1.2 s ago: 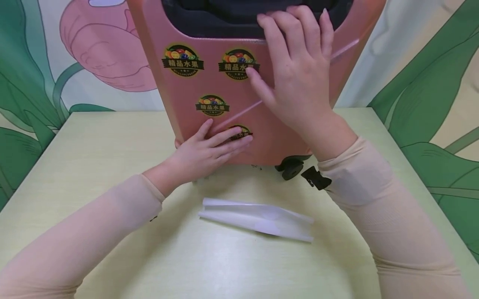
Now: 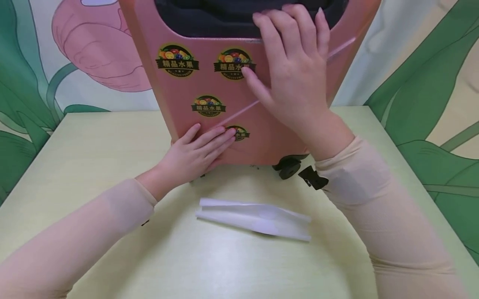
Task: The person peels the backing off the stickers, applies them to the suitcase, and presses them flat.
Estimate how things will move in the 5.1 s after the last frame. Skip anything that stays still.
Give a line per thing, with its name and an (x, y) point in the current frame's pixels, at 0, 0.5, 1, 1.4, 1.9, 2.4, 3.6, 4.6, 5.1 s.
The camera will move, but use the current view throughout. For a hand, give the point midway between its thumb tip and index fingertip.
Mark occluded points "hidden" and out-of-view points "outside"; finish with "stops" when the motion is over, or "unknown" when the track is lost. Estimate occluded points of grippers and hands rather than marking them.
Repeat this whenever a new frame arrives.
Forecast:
round black and gold fruit sticker: hidden hidden hidden hidden hidden hidden hidden (266, 211) (268, 194)
left hand: (230, 148) (223, 148) (216, 160) (234, 143) (240, 147) (232, 167) (248, 212) (250, 213) (257, 203)
right hand: (250, 48) (250, 49) (249, 48) (249, 48) (249, 49) (249, 49) (269, 205) (275, 198) (264, 202)

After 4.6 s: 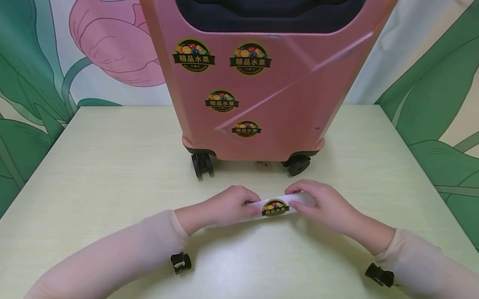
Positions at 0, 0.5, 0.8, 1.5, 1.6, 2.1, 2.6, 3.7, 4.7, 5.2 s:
white curled sticker backing sheet: (262, 208) (266, 213) (269, 211) (267, 215) (267, 215) (267, 217) (252, 201) (252, 194) (246, 196) (246, 196)
round black and gold fruit sticker: (275, 208) (278, 191) (279, 186) (278, 191) (278, 192) (277, 192) (277, 186) (280, 179) (280, 155) (285, 143)
left hand: (259, 210) (266, 200) (271, 199) (271, 201) (270, 202) (267, 203) (255, 191) (263, 196) (264, 161) (266, 146)
right hand: (284, 196) (274, 199) (273, 198) (271, 200) (271, 200) (272, 202) (277, 195) (287, 180) (291, 155) (298, 151)

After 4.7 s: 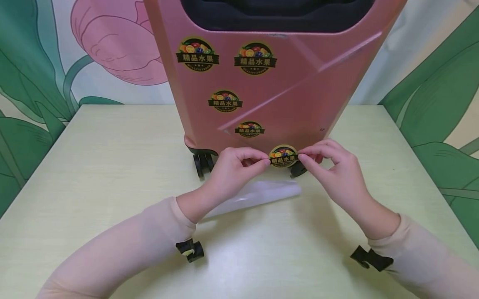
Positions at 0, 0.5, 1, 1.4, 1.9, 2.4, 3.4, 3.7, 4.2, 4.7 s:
round black and gold fruit sticker: (284, 156) (289, 145) (300, 140) (306, 130) (306, 110) (305, 108) (306, 106) stops
left hand: (267, 162) (270, 147) (284, 74) (289, 55) (290, 74) unknown
right hand: (295, 156) (302, 152) (312, 148) (317, 138) (317, 121) (315, 118) (315, 115) (316, 114) (320, 112) (279, 138)

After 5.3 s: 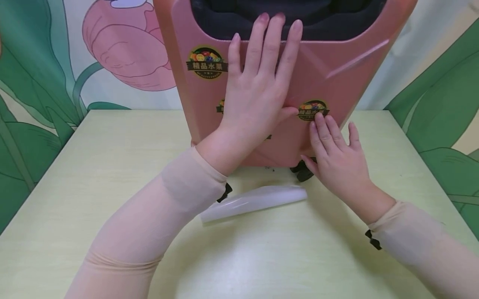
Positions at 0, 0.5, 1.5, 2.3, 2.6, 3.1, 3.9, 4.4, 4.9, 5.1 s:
right hand: (300, 139) (283, 134) (288, 137) (295, 135) (283, 133) (300, 132) (296, 126) (284, 125) (304, 123) (285, 133)

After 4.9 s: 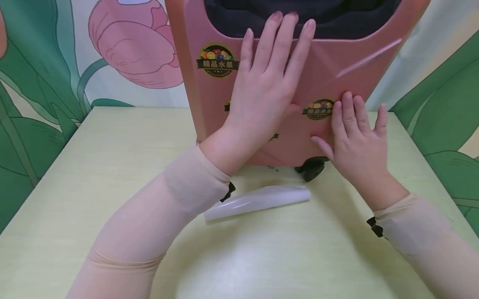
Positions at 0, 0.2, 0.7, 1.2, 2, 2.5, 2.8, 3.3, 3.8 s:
white curled sticker backing sheet: (258, 200) (258, 200) (258, 200) (258, 200) (258, 200) (258, 200) (258, 200) (267, 195) (269, 197)
right hand: (312, 123) (293, 133) (311, 132) (319, 134) (303, 179) (299, 193) (294, 194) (291, 188) (295, 173)

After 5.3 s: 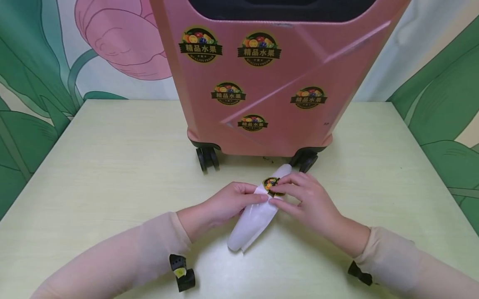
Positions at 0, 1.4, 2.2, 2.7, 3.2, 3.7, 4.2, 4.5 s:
white curled sticker backing sheet: (260, 209) (260, 212) (251, 195) (249, 191) stops
round black and gold fruit sticker: (273, 186) (273, 185) (281, 190) (282, 181) (283, 177) (283, 164) stops
left hand: (267, 195) (269, 196) (250, 183) (251, 176) (276, 177) (272, 172) (267, 169) (267, 164)
right hand: (268, 193) (273, 193) (281, 187) (288, 177) (281, 174) (279, 175) (291, 167) (291, 168)

